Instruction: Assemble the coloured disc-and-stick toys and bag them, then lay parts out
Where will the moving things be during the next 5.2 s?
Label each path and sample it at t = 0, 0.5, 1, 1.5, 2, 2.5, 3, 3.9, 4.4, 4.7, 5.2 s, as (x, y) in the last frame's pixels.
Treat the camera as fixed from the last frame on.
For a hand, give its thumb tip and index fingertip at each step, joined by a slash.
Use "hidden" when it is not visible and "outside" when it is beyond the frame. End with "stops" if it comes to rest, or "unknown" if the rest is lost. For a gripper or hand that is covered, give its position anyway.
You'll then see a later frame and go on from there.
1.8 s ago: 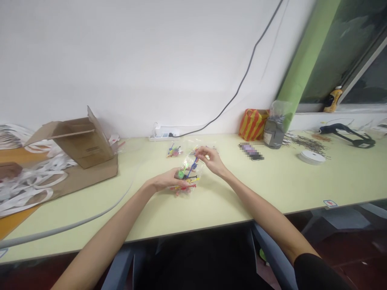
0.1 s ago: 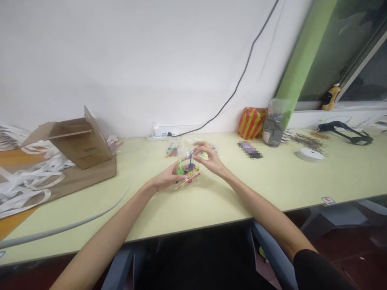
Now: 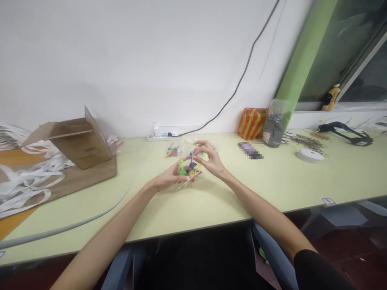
clear bag of coloured toys: (189, 168) (190, 173) (188, 173) (186, 173) (186, 177) (186, 179) (189, 181) (189, 178) (191, 175) (208, 154) (222, 147)
blue disc-and-stick toy: (192, 164) (188, 168) (187, 169) (185, 170) (185, 172) (186, 173) (187, 175) (188, 173) (191, 172) hidden hidden
left hand: (191, 178)/(195, 157) (192, 176)/(195, 163) (185, 162)/(189, 166) (181, 159)/(182, 155) (182, 160)/(179, 156) (185, 161)/(183, 158) (187, 164)/(187, 169) (184, 161)/(186, 167) (182, 158)/(186, 166) (179, 158)/(182, 167) (182, 162)/(185, 172)
right hand: (192, 158)/(194, 158) (193, 155)/(196, 158) (193, 157)/(196, 166) (194, 158)/(191, 156) (196, 157)/(194, 164) (189, 162)/(194, 167) (187, 165)/(189, 168) (190, 161)/(191, 164) (194, 156)/(197, 163) (212, 139)/(212, 145) (228, 139)/(226, 139)

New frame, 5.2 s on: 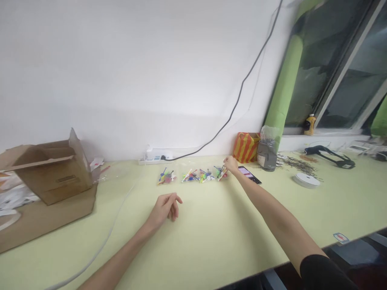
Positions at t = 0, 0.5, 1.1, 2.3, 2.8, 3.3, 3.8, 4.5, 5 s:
clear plastic bag: (166, 176) (166, 176) (166, 176) (166, 176) (164, 187) (197, 197) (196, 196) (199, 195) (213, 181)
bunch of coloured disc-and-stick toys: (166, 176) (166, 176) (166, 176) (166, 176) (163, 188) (197, 199) (196, 198) (197, 196) (207, 188)
blue arrow stick: hidden hidden hidden hidden hidden hidden hidden (190, 204) (203, 197)
blue disc: hidden hidden hidden hidden hidden hidden hidden (194, 201) (205, 193)
left hand: (179, 192)/(181, 204) (182, 196)/(182, 209) (182, 213)/(176, 221) (183, 213)/(177, 221) (182, 212)/(177, 221) (178, 198)/(182, 198) (183, 208)/(191, 195) (183, 205)/(190, 196) (184, 207)/(185, 191)
right hand: (225, 162)/(224, 163) (224, 162)/(223, 156) (206, 200)/(198, 199) (192, 191)/(183, 185) (165, 195)/(162, 192) (205, 187)/(205, 184) (209, 190)/(207, 183) (207, 188)/(207, 177) (216, 171)/(216, 160)

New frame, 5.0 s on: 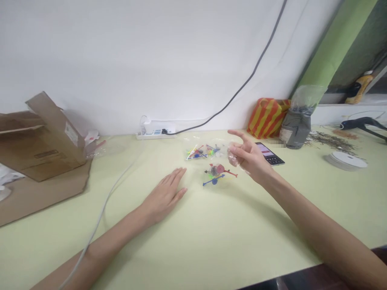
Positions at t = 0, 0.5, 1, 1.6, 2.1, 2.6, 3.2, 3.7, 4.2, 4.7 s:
clear plastic bag: (224, 162) (265, 140) (217, 149) (180, 147) (180, 147) (180, 147) hidden hidden hidden hidden
left hand: (186, 190)/(187, 171) (188, 192)/(191, 176) (191, 200)/(206, 183) (175, 177)/(179, 167) (177, 183)/(182, 171) (171, 174)/(171, 161) (148, 161)/(156, 176) (147, 161)/(169, 164) (152, 163)/(175, 165) (164, 165)/(179, 168)
right hand: (230, 148)/(229, 133) (263, 128)/(264, 113) (241, 145)/(242, 142) (212, 171)/(203, 162) (206, 193)/(198, 174) (203, 182)/(196, 171) (203, 182)/(193, 166) (170, 238)/(159, 196) (147, 280)/(134, 223) (153, 263)/(136, 222)

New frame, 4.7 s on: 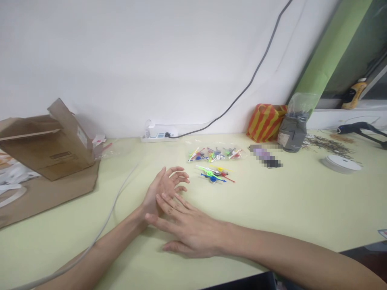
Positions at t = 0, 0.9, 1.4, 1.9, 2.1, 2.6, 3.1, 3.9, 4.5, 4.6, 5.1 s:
blue arrow stick: (216, 178) (214, 176) (199, 182) (195, 187) (195, 190) (206, 181) (197, 195) (194, 196) (193, 199) stops
blue disc: (213, 179) (202, 186) (195, 191) (191, 184) (191, 187) (190, 185) (184, 186) (187, 190) stops
left hand: (169, 165)/(183, 169) (173, 168)/(175, 180) (198, 196)/(194, 179) (195, 189)/(193, 184) (196, 191)/(195, 191) (193, 189)/(193, 186) (188, 188)/(189, 188) (190, 194)/(190, 191) stops
right hand: (160, 254)/(145, 216) (212, 176)/(211, 178) (192, 180)/(199, 187) (192, 183)/(196, 184) (192, 184)/(195, 185) (200, 180)/(202, 180) (198, 188)/(197, 188) (194, 192)/(192, 193) (193, 195)/(192, 196) (193, 195)/(191, 196) (203, 176)/(199, 175)

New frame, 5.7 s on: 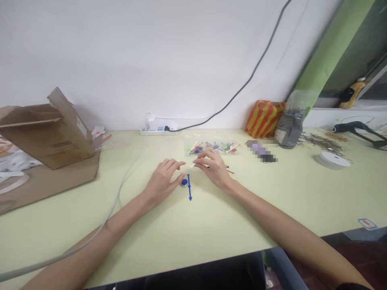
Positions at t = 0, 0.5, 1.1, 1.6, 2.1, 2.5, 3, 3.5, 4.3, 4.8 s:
white arrow stick: (194, 165) (193, 168) (190, 169) (198, 173) (200, 179) (197, 186) (195, 187) stops
white disc: (192, 166) (187, 172) (185, 173) hidden hidden hidden hidden hidden (181, 169) (178, 167)
left hand: (184, 173)/(187, 167) (188, 176)/(190, 173) (187, 177)/(188, 179) (179, 171)/(179, 175) (181, 172)/(180, 176) (181, 173)/(180, 177) (182, 173)/(180, 177) (183, 174)/(181, 178) (184, 174)/(187, 169) (181, 168)/(180, 163)
right hand: (195, 163)/(193, 165) (188, 169)/(190, 171) (188, 171)/(193, 176) (201, 173)/(203, 174) (203, 177)/(201, 181) (199, 184)/(198, 187) (196, 184)/(194, 186) (195, 185)/(193, 186) (195, 169)/(193, 171) (200, 169)/(194, 170)

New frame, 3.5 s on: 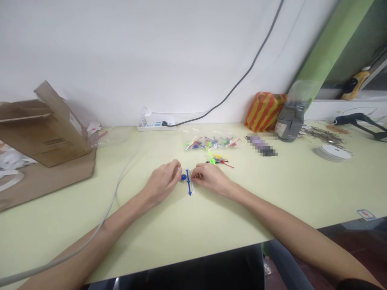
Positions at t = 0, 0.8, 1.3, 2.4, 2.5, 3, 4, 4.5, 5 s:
yellow disc: (218, 157) (218, 157) (218, 157) hidden hidden hidden (217, 156) (218, 143) (186, 167)
yellow arrow stick: hidden hidden hidden hidden hidden hidden (219, 156) (219, 143) (182, 162)
left hand: (181, 169)/(179, 174) (182, 170)/(185, 164) (179, 164)/(178, 159) (183, 171)/(185, 171) (184, 171)/(185, 172) (183, 170)/(187, 172) (174, 160)/(178, 158) (172, 160)/(174, 150) (188, 171)/(188, 171)
right hand: (194, 180)/(192, 182) (193, 164)/(192, 166) (199, 165)/(193, 165) (205, 161)/(198, 162) (206, 159)/(199, 161) (211, 156)/(204, 156) (222, 155)/(217, 156) (223, 143)/(219, 144) (189, 168)/(188, 168)

